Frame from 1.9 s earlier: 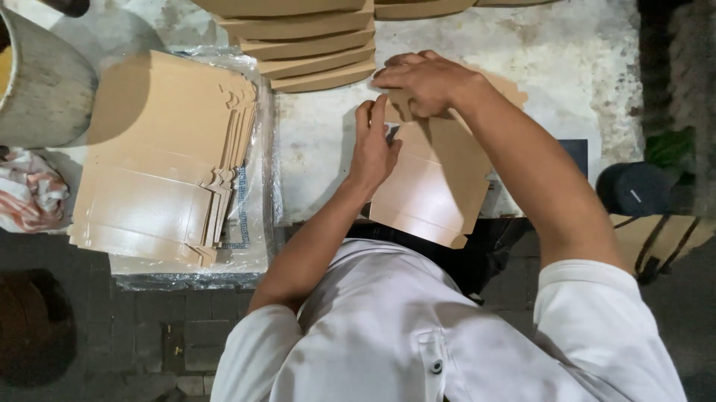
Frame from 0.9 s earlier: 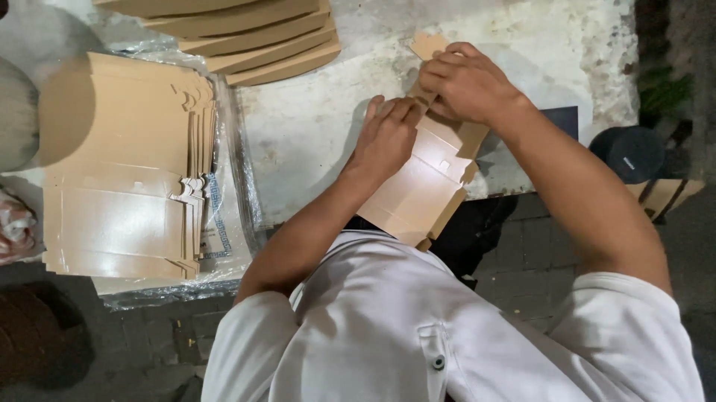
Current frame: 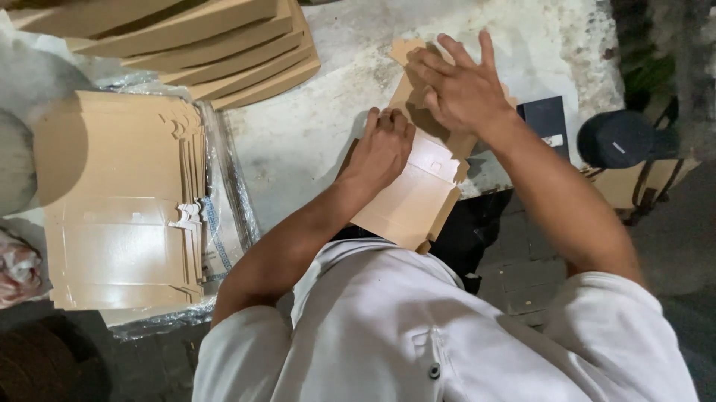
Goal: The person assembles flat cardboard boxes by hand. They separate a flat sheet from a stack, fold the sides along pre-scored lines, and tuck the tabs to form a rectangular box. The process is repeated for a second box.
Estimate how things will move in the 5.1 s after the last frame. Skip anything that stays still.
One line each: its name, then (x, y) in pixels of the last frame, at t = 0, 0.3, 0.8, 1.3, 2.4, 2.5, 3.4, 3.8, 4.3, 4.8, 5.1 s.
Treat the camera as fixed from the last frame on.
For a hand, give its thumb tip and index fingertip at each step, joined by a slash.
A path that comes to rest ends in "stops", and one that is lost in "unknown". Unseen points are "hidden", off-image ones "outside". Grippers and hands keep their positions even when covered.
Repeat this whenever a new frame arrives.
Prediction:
brown cardboard box blank: (416, 154) (429, 131) (380, 138) (375, 148) (369, 143) (369, 144) (382, 156) (381, 159) (379, 156) (379, 157) (387, 160)
dark flat device with white label: (545, 128) (545, 128) (548, 126) (553, 103) hidden hidden hidden hidden hidden (563, 68) (563, 68)
left hand: (393, 135)/(398, 130) (414, 131)/(407, 101) (359, 142)/(374, 119) (442, 181)/(439, 152) (442, 226)/(443, 185) (439, 223)/(443, 183) (447, 202)/(448, 164) (438, 214)/(451, 163) (436, 212)/(450, 163) (438, 212)/(451, 162) (382, 185)/(368, 145)
right hand: (433, 86)/(419, 56) (515, 110)/(519, 78) (526, 150)/(551, 123) (524, 94)/(553, 71) (451, 174)/(472, 173) (452, 177)/(476, 172) (470, 141)/(489, 106) (479, 129)/(484, 123) (488, 147)/(465, 141) (463, 165)/(461, 140) (491, 154)/(499, 131)

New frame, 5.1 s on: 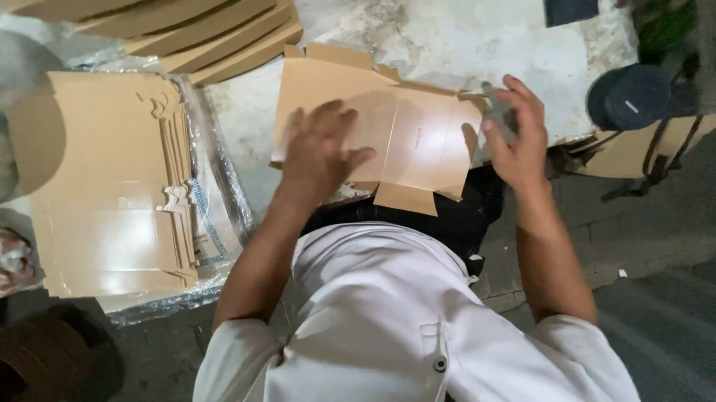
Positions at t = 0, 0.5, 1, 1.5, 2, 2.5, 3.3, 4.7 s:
brown cardboard box blank: (377, 128) (407, 126) (438, 88) (421, 79) (419, 119) (440, 108) (434, 125) (448, 157)
left hand: (373, 156)/(356, 114) (353, 157)/(338, 138) (429, 201)/(431, 170) (391, 164)/(397, 161) (356, 155)/(334, 128) (371, 141)/(367, 135) (370, 129)/(381, 132) (387, 156)/(382, 126)
right hand: (488, 115)/(496, 89) (504, 119)/(501, 89) (470, 153)/(477, 139) (443, 150)/(440, 128) (386, 144)/(387, 150) (404, 135)/(400, 128) (406, 136)/(414, 124) (389, 142)/(383, 125)

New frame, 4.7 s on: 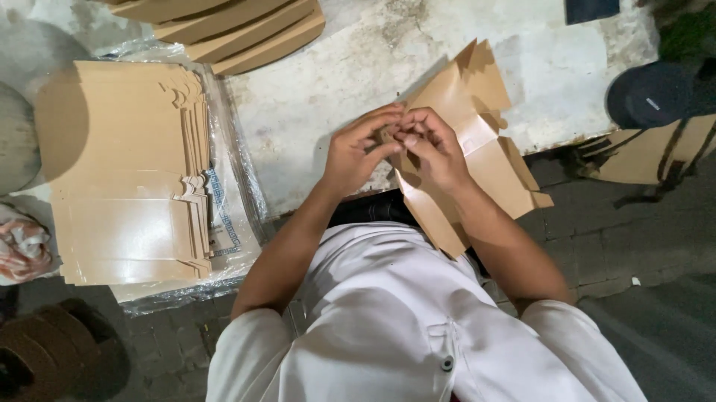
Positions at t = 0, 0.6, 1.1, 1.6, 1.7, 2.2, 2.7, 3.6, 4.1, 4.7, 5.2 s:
brown cardboard box blank: (468, 151) (457, 161) (444, 143) (413, 79) (395, 86) (366, 114) (364, 130) (362, 137) (364, 139) (397, 121) (428, 81)
left hand: (406, 148)/(402, 118) (376, 112)/(390, 102) (369, 116)/(371, 94) (492, 82)/(478, 56) (491, 93)/(475, 44) (449, 130)/(454, 107) (440, 114)/(447, 116) (450, 120)/(447, 112) (456, 137)/(459, 121) (439, 170)/(436, 127) (413, 153)/(416, 142)
right hand: (408, 135)/(402, 119) (457, 69)/(439, 78) (474, 66)/(495, 11) (501, 65)/(519, 39) (493, 90)/(503, 57) (478, 94)/(469, 97) (458, 113)/(448, 110) (453, 117)/(474, 103) (447, 131)/(468, 118) (508, 93)/(504, 95) (482, 137)/(479, 137)

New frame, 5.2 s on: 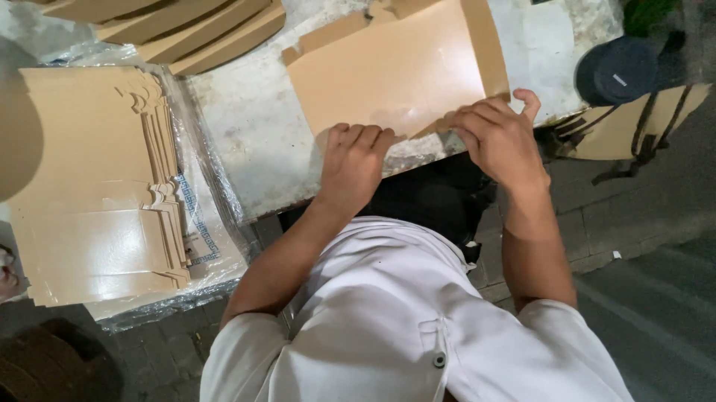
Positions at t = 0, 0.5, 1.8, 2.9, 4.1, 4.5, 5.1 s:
brown cardboard box blank: (397, 69) (418, 53) (507, 42) (445, 72) (442, 44) (425, 33) (398, 66)
left hand: (389, 145)/(390, 133) (409, 138)/(384, 122) (418, 126)/(424, 122) (387, 74)/(389, 69) (374, 20)/(362, 19) (453, 123)/(451, 95) (435, 103)/(438, 100)
right hand: (456, 123)/(454, 123) (435, 131)/(435, 120) (434, 119)/(442, 102) (472, 106)/(495, 57) (479, 90)/(482, 51) (486, 88)/(481, 65) (446, 100)/(445, 95)

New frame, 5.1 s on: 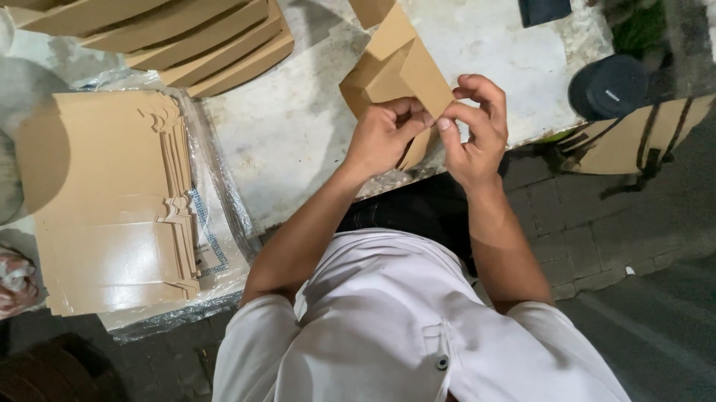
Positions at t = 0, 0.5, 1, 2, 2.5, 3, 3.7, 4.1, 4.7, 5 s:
brown cardboard box blank: (397, 84) (400, 82) (402, 81) (380, 78) (387, 67) (401, 68) (430, 93) (432, 115) (425, 75) (381, 83)
left hand: (433, 118)/(436, 115) (426, 117)/(433, 110) (425, 119)/(420, 130) (418, 109)/(387, 140) (430, 130)/(436, 98) (401, 119)/(399, 103) (365, 66)/(340, 21) (374, 122)/(378, 100) (366, 57)/(322, 18) (453, 103)/(433, 82)
right hand: (443, 114)/(442, 109) (446, 110)/(444, 111) (442, 113)/(459, 97) (434, 103)/(439, 96) (434, 117)/(446, 84) (473, 98)/(466, 71) (464, 86)/(482, 59) (472, 82)/(469, 83) (460, 87)/(525, 71) (433, 124)/(448, 101)

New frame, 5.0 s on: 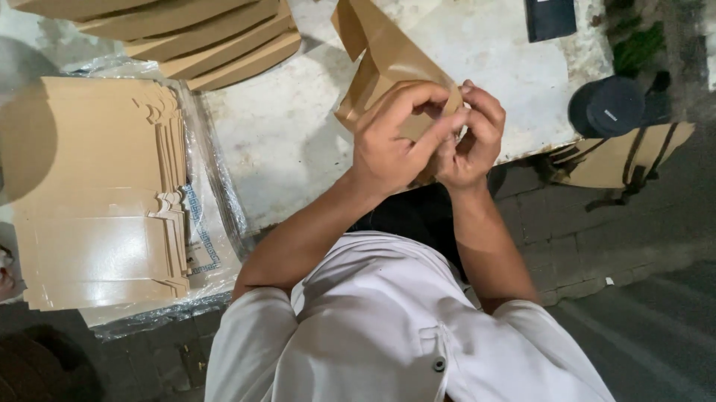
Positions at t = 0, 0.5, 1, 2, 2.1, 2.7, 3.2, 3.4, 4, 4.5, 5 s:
brown cardboard box blank: (394, 89) (380, 102) (378, 108) (393, 153) (394, 153) (375, 124) (427, 170) (432, 166) (415, 185) (416, 183) (410, 63)
left hand: (467, 115)/(448, 92) (445, 119)/(439, 128) (449, 129)/(444, 137) (445, 145)/(434, 140) (441, 142)/(425, 129) (437, 133)/(445, 125) (399, 116)/(360, 79) (393, 158)/(377, 72) (377, 150)/(393, 106) (381, 138)/(389, 97) (428, 145)/(425, 126)
right hand: (442, 133)/(458, 111) (471, 120)/(465, 124) (464, 123)/(463, 126) (464, 148)/(487, 135) (452, 154)/(477, 129) (459, 140)/(463, 132) (489, 112)/(492, 89) (499, 107)/(497, 85) (514, 133)/(486, 117) (493, 109)/(497, 128) (472, 155)/(464, 117)

